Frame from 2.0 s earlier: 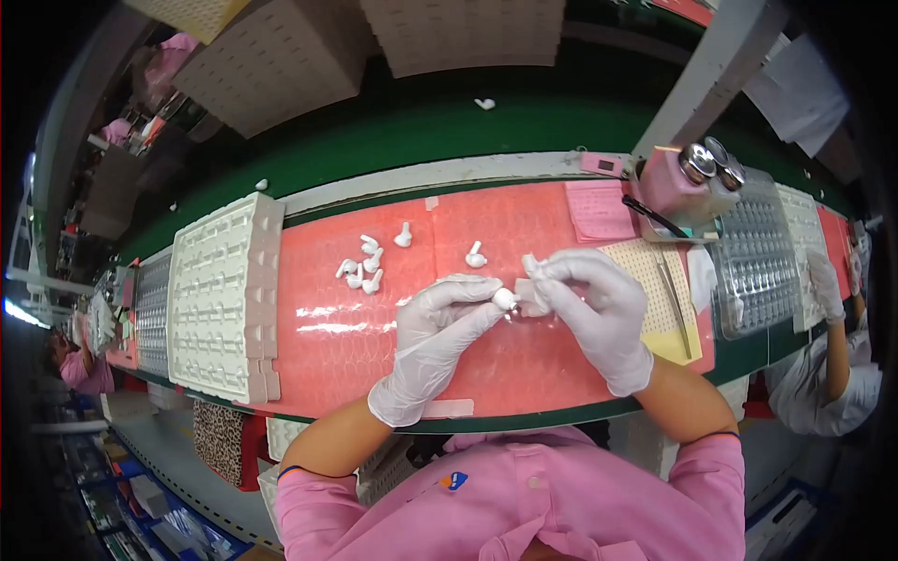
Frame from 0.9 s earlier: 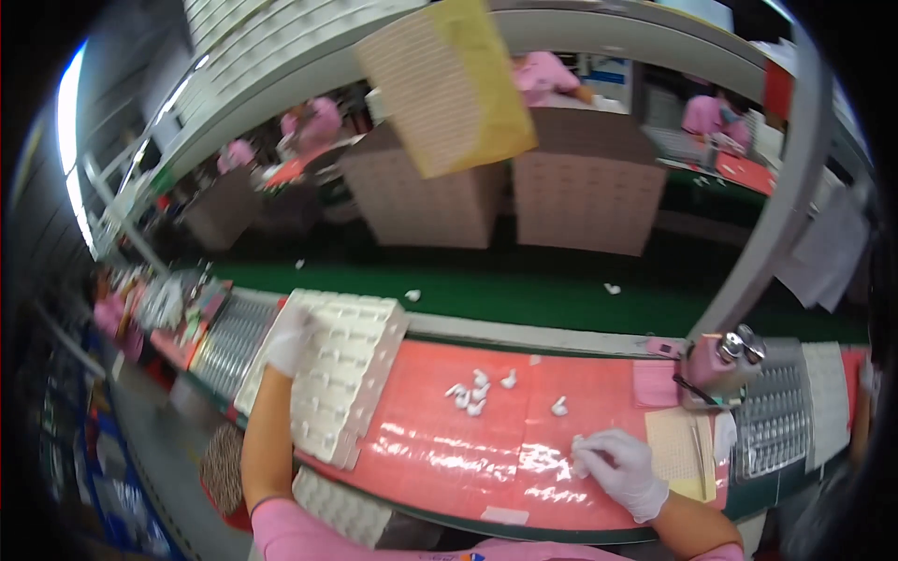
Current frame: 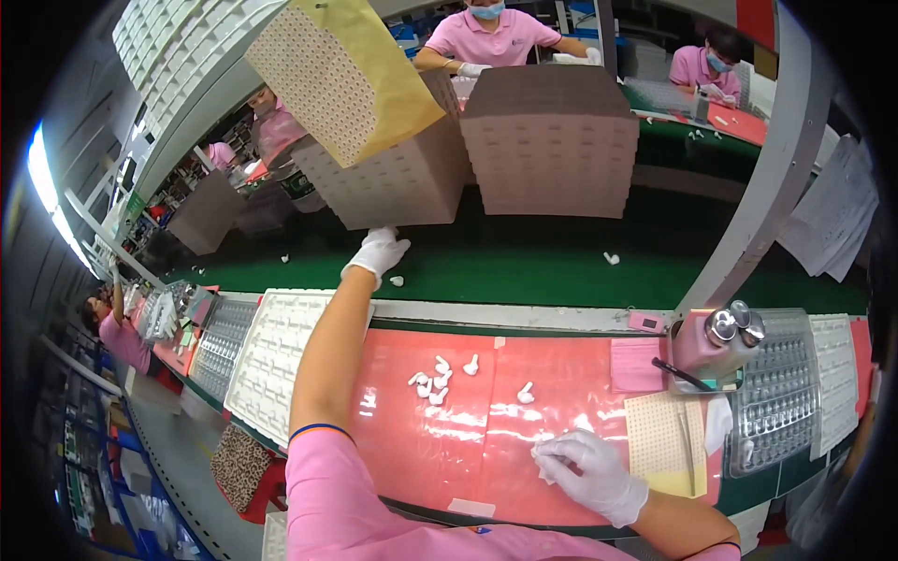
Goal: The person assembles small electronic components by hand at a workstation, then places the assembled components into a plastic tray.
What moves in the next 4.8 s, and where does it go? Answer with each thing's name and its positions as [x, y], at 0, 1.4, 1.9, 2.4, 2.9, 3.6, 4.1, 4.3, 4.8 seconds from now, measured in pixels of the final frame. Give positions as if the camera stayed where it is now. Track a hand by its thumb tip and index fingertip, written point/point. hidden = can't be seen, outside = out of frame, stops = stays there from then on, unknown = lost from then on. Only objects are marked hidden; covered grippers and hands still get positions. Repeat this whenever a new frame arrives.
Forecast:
white earbud: [397, 280] [542, 416] [529, 421] [533, 418] [527, 420] [529, 411] [499, 392] [462, 423] [424, 446]
small white wiping cloth: [544, 464] [736, 308] [544, 417] [553, 413] [531, 421] [547, 419] stops
left hand: [404, 245]/[392, 238] [534, 426]/[540, 403] [526, 428]/[536, 397] [524, 427]/[537, 399] [524, 429]/[534, 403] [521, 420]/[530, 395] [496, 412]/[497, 383] [443, 430]/[440, 414] [425, 459]/[421, 440]
right hand: [544, 460]/[540, 451] [725, 327]/[726, 314] [550, 426]/[544, 412] [561, 420]/[558, 405] [535, 438]/[530, 427] [558, 421]/[554, 409] stops

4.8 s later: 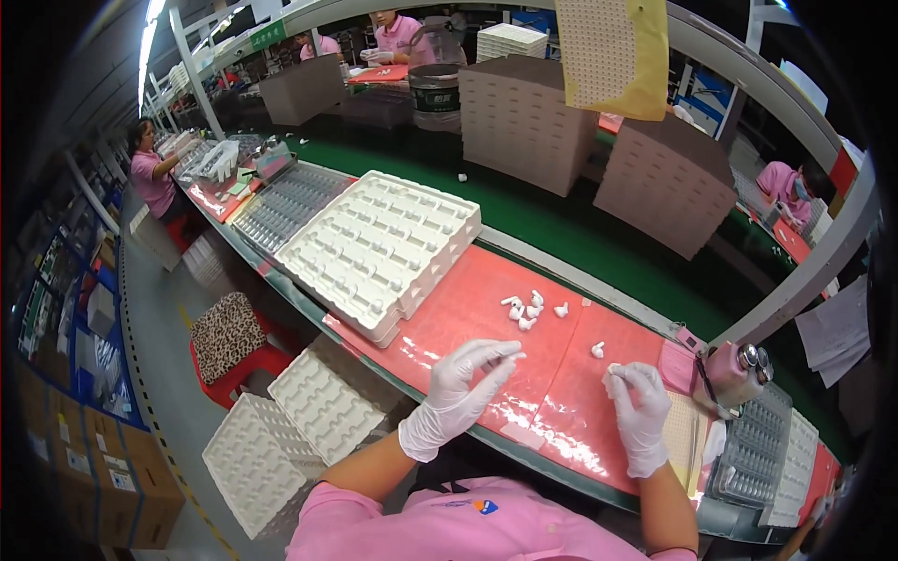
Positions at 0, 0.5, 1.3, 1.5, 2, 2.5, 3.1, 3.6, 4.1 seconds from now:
white earbud: [515, 356] [589, 429] [576, 426] [567, 423] [568, 419] [567, 417] [564, 421] [563, 421] [562, 428]
small white wiping cloth: [612, 377] [602, 398] [585, 434] [582, 433] [574, 431] [580, 429] [578, 428] [584, 430] [576, 438]
left hand: [508, 369]/[514, 350] [584, 434]/[599, 421] [572, 436]/[586, 397] [570, 434]/[583, 398] [562, 421]/[572, 403] [560, 423]/[569, 404] stops
right hand: [615, 383]/[617, 373] [761, 348]/[762, 342] [583, 440]/[587, 423] [575, 436]/[575, 419] [575, 436]/[580, 420] [583, 428]/[588, 417] [577, 428]/[578, 417] [583, 423]/[586, 414] [578, 431]/[577, 417]

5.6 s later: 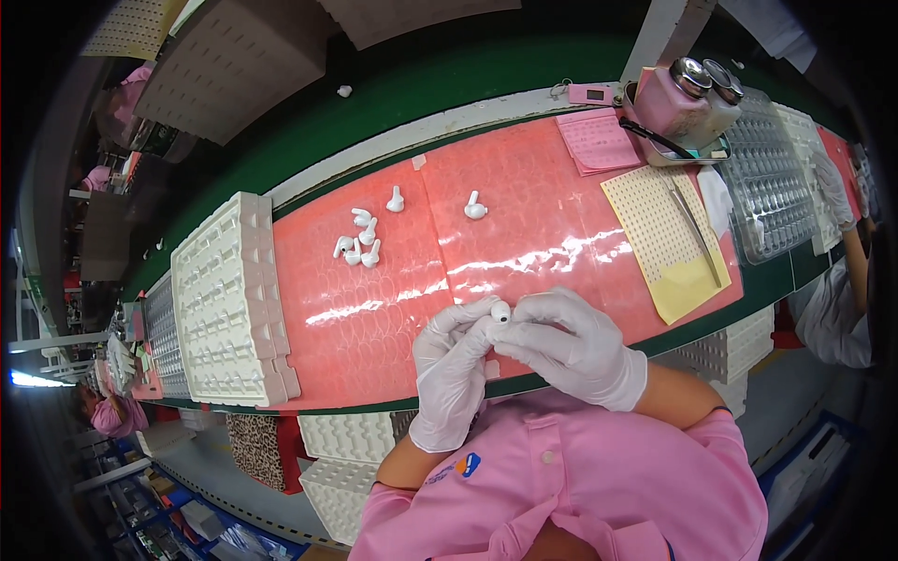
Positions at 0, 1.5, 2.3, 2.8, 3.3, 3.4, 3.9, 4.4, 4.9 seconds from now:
white earbud: [501, 313] [200, 249] hidden hidden hidden hidden hidden hidden hidden
small white wiping cloth: [521, 321] hidden [476, 308] [475, 305] [477, 307] [473, 307] [484, 295] [476, 298] [465, 298]
left hand: [484, 324]/[490, 301] [202, 244]/[197, 243] [185, 253]/[182, 249] [348, 241]/[320, 169] outside outside outside outside outside
right hand: [520, 325]/[516, 313] [503, 314]/[489, 308] [489, 320]/[477, 312] [486, 318]/[479, 305] [484, 319]/[482, 307] [482, 321]/[481, 309] [497, 307]/[493, 294] [488, 309]/[489, 298] [478, 313]/[476, 301]

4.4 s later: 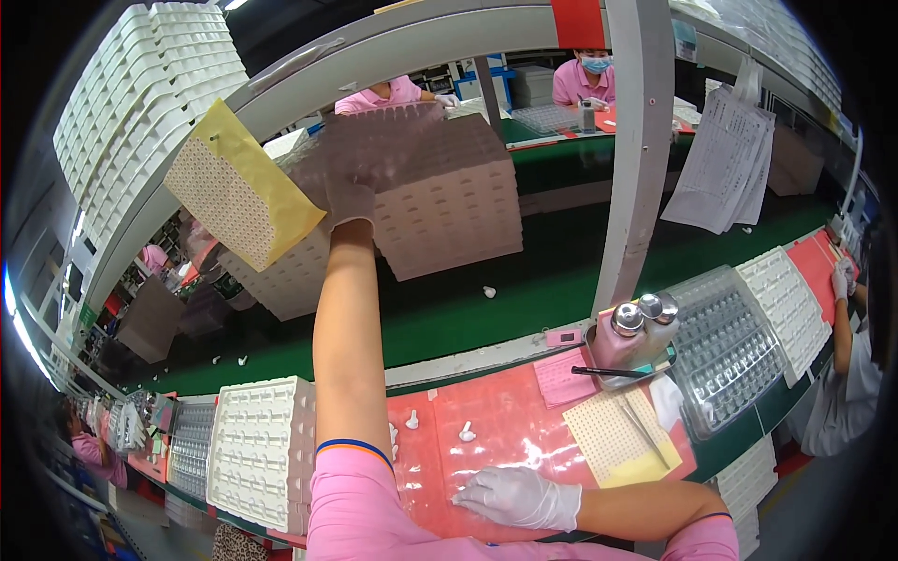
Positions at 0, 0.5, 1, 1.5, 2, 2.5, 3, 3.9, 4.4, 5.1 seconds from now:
small white wiping cloth: [460, 498] [450, 498] [535, 434] [552, 443] [552, 443] hidden hidden hidden hidden hidden
clear plastic tray of white earbuds: [384, 147] [348, 206] [324, 354] [432, 376] [429, 393] [424, 493] outside hidden hidden hidden
left hand: [353, 157]/[357, 147] [297, 223]/[306, 213] [259, 429]/[294, 368] [343, 456]/[382, 395] [343, 472]/[380, 440] outside/[364, 536] unknown
right hand: [466, 507]/[467, 499] [457, 509]/[455, 501] [562, 453]/[563, 436] [512, 493]/[514, 487] [523, 536]/[525, 531] outside outside unknown

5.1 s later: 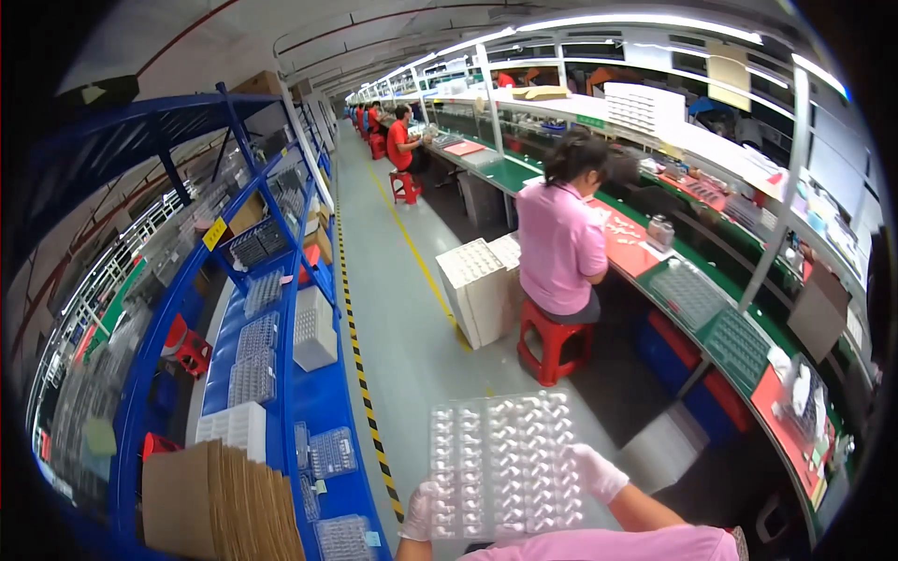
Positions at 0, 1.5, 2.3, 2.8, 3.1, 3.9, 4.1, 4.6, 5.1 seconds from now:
clear plastic tray of white earbuds: [504, 466] [400, 178] [450, 110] [485, 83] [496, 86] [488, 88] [487, 88] [486, 89] [494, 93]
left hand: [426, 488]/[447, 478] [377, 184]/[385, 189] [421, 117]/[439, 117] [450, 109]/[462, 112] [458, 105]/[467, 105] [485, 97]/[488, 93] stops
right hand: [567, 453]/[544, 456] [422, 174]/[418, 182] [465, 112]/[464, 114] [487, 83]/[494, 83] [497, 85]/[506, 87] [494, 88]/[502, 94] [492, 89]/[496, 97] [494, 86]/[500, 86] [505, 94]/[516, 98]

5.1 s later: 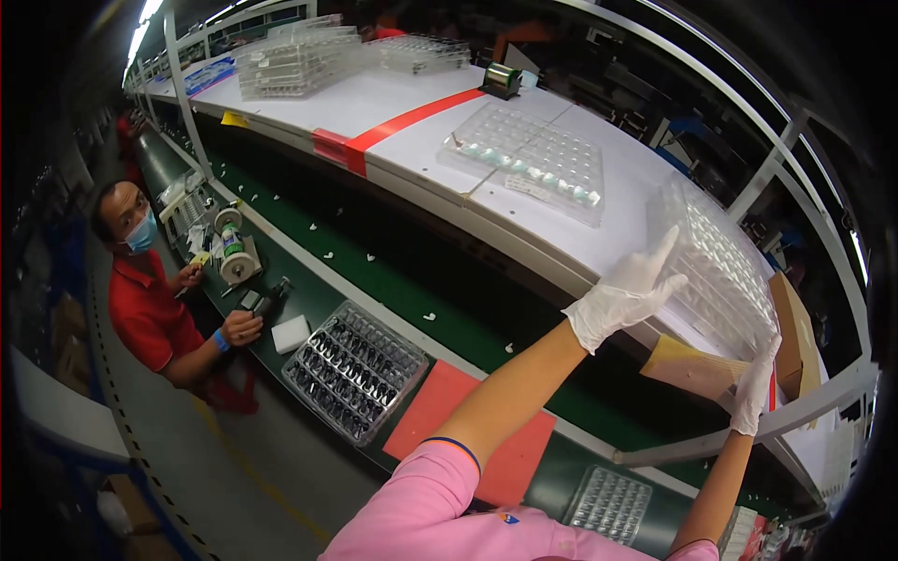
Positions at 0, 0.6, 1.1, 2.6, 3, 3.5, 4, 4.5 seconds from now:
left hand: [680, 279]/[665, 223] [672, 287]/[663, 226] [675, 282]/[665, 224] [676, 281]/[667, 219] [649, 195]/[609, 211] [668, 243]/[641, 218] [675, 262]/[653, 233] [643, 234]/[627, 217]
right hand: [776, 333]/[765, 325] [776, 352]/[759, 330] [776, 348]/[765, 333] [776, 349]/[752, 337] stops

